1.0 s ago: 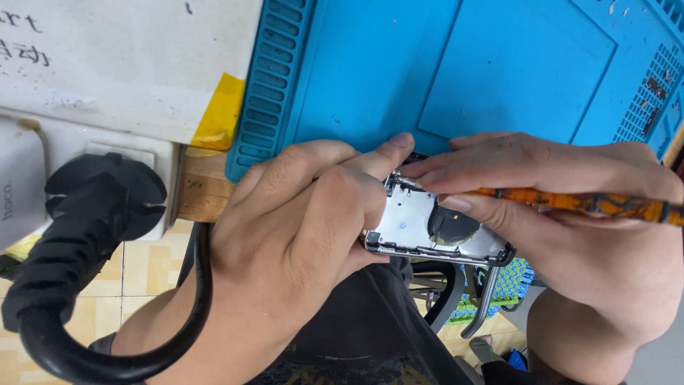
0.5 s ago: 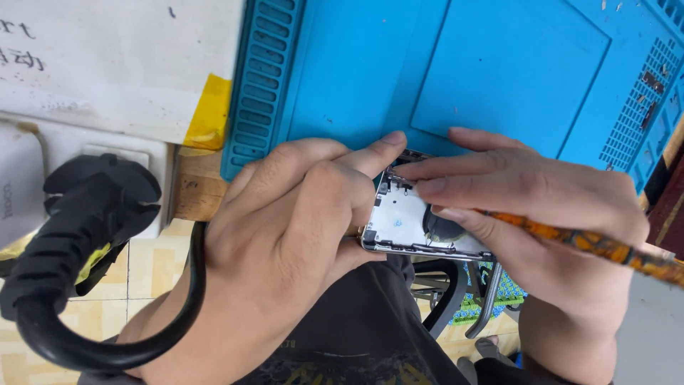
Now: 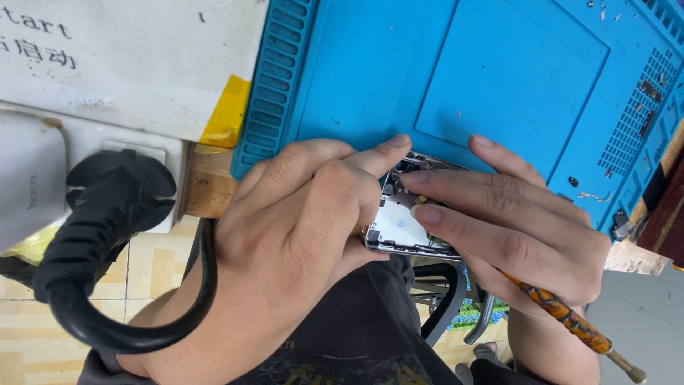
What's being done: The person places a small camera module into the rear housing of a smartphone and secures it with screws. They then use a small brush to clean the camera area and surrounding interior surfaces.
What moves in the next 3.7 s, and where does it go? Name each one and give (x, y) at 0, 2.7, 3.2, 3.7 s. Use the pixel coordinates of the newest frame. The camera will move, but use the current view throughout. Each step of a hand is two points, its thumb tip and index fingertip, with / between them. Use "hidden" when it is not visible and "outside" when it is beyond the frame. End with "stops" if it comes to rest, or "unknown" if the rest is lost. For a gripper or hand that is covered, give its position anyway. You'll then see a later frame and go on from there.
orange patterned screwdriver: (534, 294) hidden (550, 274) (545, 263)
left hand: (389, 249)/(359, 227) (381, 234)/(363, 216) (387, 244)/(365, 214) (390, 242)/(363, 214)

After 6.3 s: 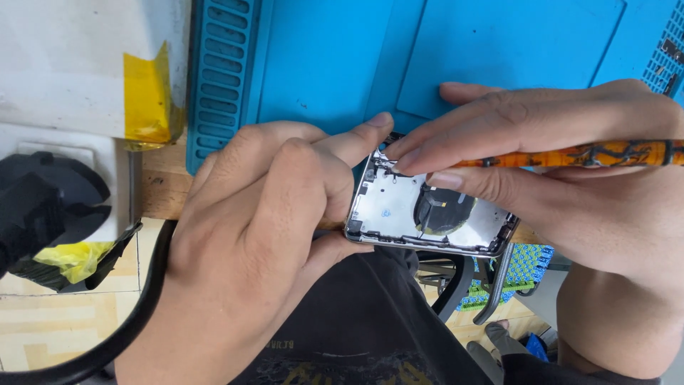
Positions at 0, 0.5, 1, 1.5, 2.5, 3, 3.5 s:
orange patterned screwdriver: hidden hidden (577, 145) (563, 148) (565, 232) hidden hidden
smartphone rear housing: (434, 199) (447, 195) (456, 194) (441, 195) (428, 207) (445, 195) (454, 192)
left hand: (370, 236)/(332, 211) (383, 234)/(347, 208) (382, 228)/(350, 209) (385, 229)/(349, 201) (374, 233)/(334, 220) (376, 239)/(343, 210) (388, 228)/(352, 203)

